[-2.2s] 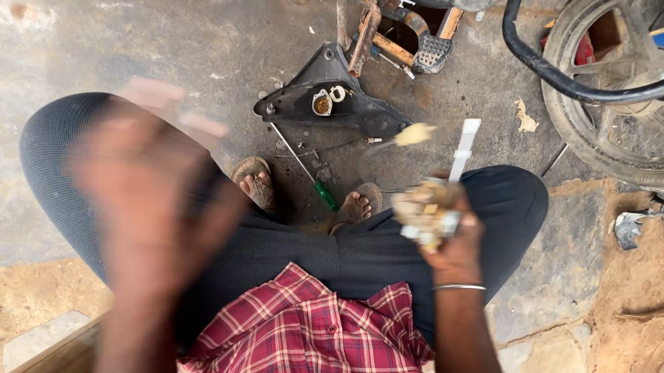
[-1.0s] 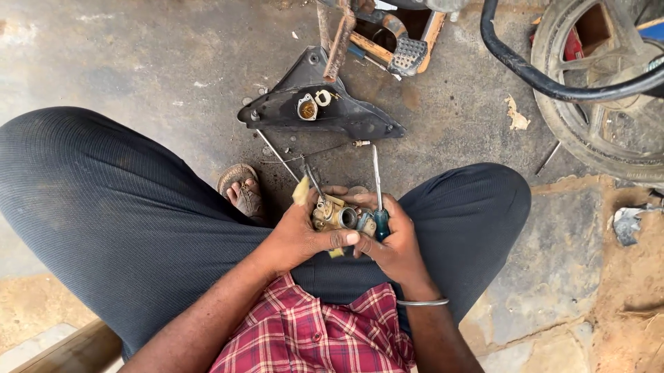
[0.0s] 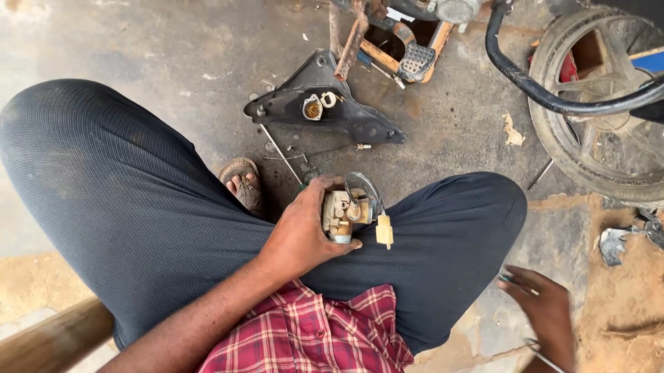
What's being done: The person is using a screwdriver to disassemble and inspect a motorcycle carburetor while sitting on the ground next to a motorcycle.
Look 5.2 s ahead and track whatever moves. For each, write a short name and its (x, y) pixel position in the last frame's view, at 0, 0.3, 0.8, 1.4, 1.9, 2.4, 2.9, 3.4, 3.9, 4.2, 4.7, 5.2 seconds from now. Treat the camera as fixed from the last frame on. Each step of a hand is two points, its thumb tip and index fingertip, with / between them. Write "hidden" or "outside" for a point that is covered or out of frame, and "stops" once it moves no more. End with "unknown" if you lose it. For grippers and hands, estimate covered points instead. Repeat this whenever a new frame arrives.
metal carburetor with wire and connector: (342, 212) (343, 212) (177, 188) (120, 208) (142, 203) (143, 202) (135, 202) (136, 203) (138, 199) (134, 196) (136, 203) (123, 196)
blue-handled flat screwdriver: (519, 284) (602, 282) (290, 251) (218, 260) (222, 260) (209, 256) (217, 262) (215, 262) (209, 258) (199, 251) (216, 259) (192, 248)
left hand: (357, 246)/(339, 180) (359, 247)/(337, 185) (207, 210)/(134, 169) (166, 217)/(86, 189) (180, 225)/(111, 191) (177, 221)/(108, 190) (173, 211)/(98, 186) (175, 214)/(100, 191) (177, 215)/(108, 187) (174, 212)/(100, 185) (174, 214)/(98, 186) (168, 209)/(84, 182)
right hand: (502, 285)/(510, 267) (607, 288)/(610, 275) (302, 273)/(295, 249) (242, 289)/(213, 257) (246, 290)/(216, 256) (224, 286)/(204, 252) (231, 288)/(219, 256) (230, 287)/(217, 255) (220, 282)/(208, 249) (210, 281)/(198, 244) (229, 279)/(216, 251) (211, 276)/(191, 243)

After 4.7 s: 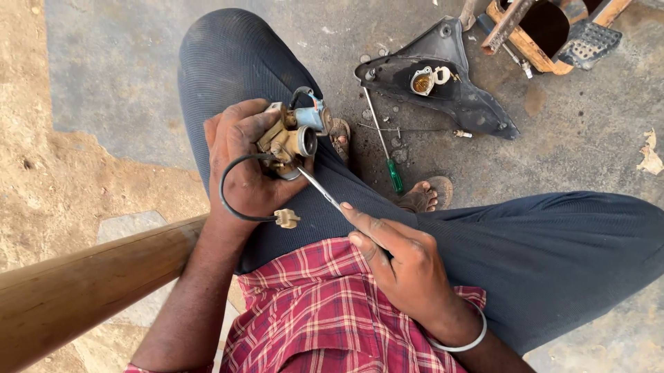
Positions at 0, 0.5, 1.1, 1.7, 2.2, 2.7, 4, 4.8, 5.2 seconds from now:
metal carburetor with wire and connector: (292, 138) (284, 128) (284, 123) (280, 126) (296, 133) (310, 121) (308, 127) (319, 143) (318, 146)
blue-handled flat screwdriver: (345, 211) (328, 195) (332, 189) (319, 192) (335, 212) (350, 203) (349, 196) (359, 191) (366, 184)
left hand: (315, 157)/(271, 112) (313, 151)/(261, 106) (308, 148)/(263, 103) (307, 151)/(256, 104) (313, 152)/(274, 107) (327, 141)/(295, 100) (332, 151)/(295, 99) (317, 170)/(316, 118) (309, 175)/(319, 125)
right hand: (352, 234)/(347, 204) (336, 226)/(331, 190) (334, 222)/(329, 184) (326, 231)/(317, 187) (366, 253)/(336, 206) (372, 239)/(352, 202) (357, 235)/(351, 192) (375, 217)/(361, 190) (383, 198)/(360, 188)

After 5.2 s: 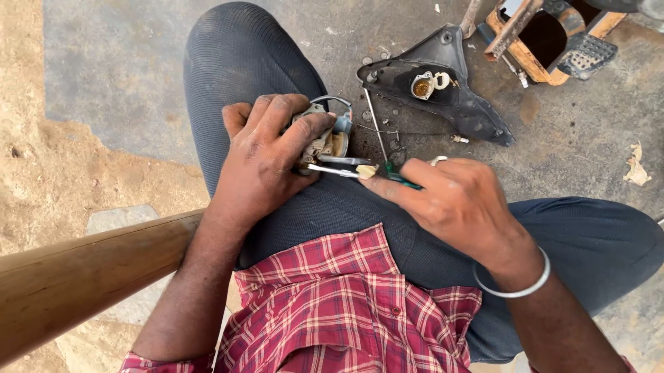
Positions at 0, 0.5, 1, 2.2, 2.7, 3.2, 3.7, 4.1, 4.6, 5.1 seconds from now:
metal carburetor with wire and connector: (325, 139) (325, 140) (328, 140) (328, 139) (325, 133) (329, 136) (332, 133) (399, 132) (408, 140) (413, 148)
blue-handled flat screwdriver: (371, 177) (357, 178) (385, 179) (365, 188) (363, 195) (361, 202) (417, 173) (529, 183) (551, 212) (515, 193)
left hand: (314, 168)/(327, 118) (320, 174)/(332, 120) (325, 169)/(330, 117) (326, 170)/(334, 120) (330, 169)/(331, 112) (327, 167)/(333, 115) (331, 154)/(333, 100) (391, 158)/(416, 104) (392, 177)/(417, 115) (399, 181)/(428, 118)
right hand: (388, 191)/(366, 181) (367, 189)/(359, 185) (390, 192)/(376, 180) (369, 210)/(365, 186) (363, 216)/(363, 195) (369, 221)/(364, 200) (415, 197)/(419, 171) (497, 197)/(510, 175) (500, 193)/(529, 198) (467, 193)/(495, 183)

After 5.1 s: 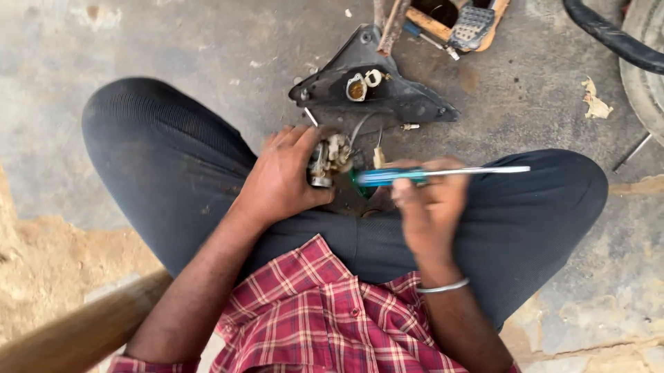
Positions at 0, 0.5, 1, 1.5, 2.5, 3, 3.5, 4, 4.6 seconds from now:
metal carburetor with wire and connector: (327, 159) (323, 170) (317, 165) (330, 180) (304, 162) (297, 154) stops
blue-handled flat screwdriver: (434, 173) (409, 229) (383, 204) (381, 210) (360, 206) (354, 198) (351, 201) (341, 195) (345, 182)
left hand: (326, 193)/(330, 128) (327, 205)/(328, 138) (326, 192)/(318, 135) (325, 209)/(338, 157) (311, 188)/(305, 141) (308, 178)/(292, 131) (313, 179)/(292, 133) (316, 171)/(284, 131) (319, 173)/(292, 130)
right hand: (390, 186)/(415, 168) (410, 246)/(422, 205) (386, 223)/(385, 197) (385, 230)/(377, 209) (362, 226)/(356, 201) (354, 216)/(351, 193) (347, 211)/(344, 190) (340, 214)/(340, 190) (343, 204)/(342, 177)

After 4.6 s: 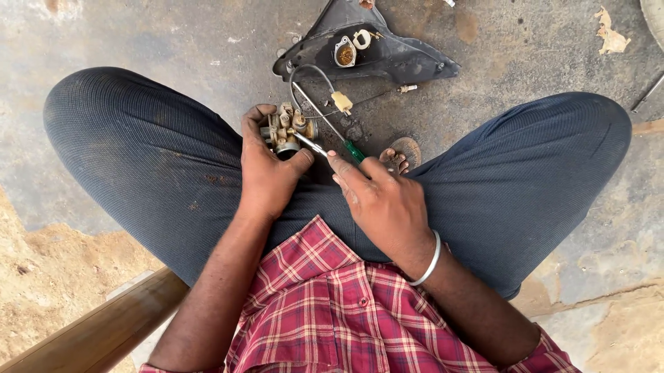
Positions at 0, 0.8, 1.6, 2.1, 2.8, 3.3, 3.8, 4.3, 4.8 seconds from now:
metal carburetor with wire and connector: (287, 132) (328, 157) (347, 157) (334, 166) (290, 139) (276, 122) (273, 120) (278, 124) (278, 122)
blue-handled flat screwdriver: (336, 160) (447, 243) (544, 129) (507, 107) (425, 148) (383, 163) (340, 179) (332, 177) (314, 175)
left hand: (310, 153)/(275, 110) (331, 177)/(337, 133) (334, 193)/(355, 178) (334, 186)/(336, 146) (275, 142)/(275, 101) (237, 114)/(275, 108) (238, 114)/(259, 99) (246, 117)/(258, 99) (240, 118)/(259, 99)
right hand: (337, 183)/(332, 155) (463, 256)/(439, 223) (510, 130)/(514, 117) (461, 124)/(466, 106) (426, 171)/(438, 138) (388, 183)/(389, 159) (341, 196)/(339, 169) (338, 196)/(336, 168) (321, 196)/(319, 169)

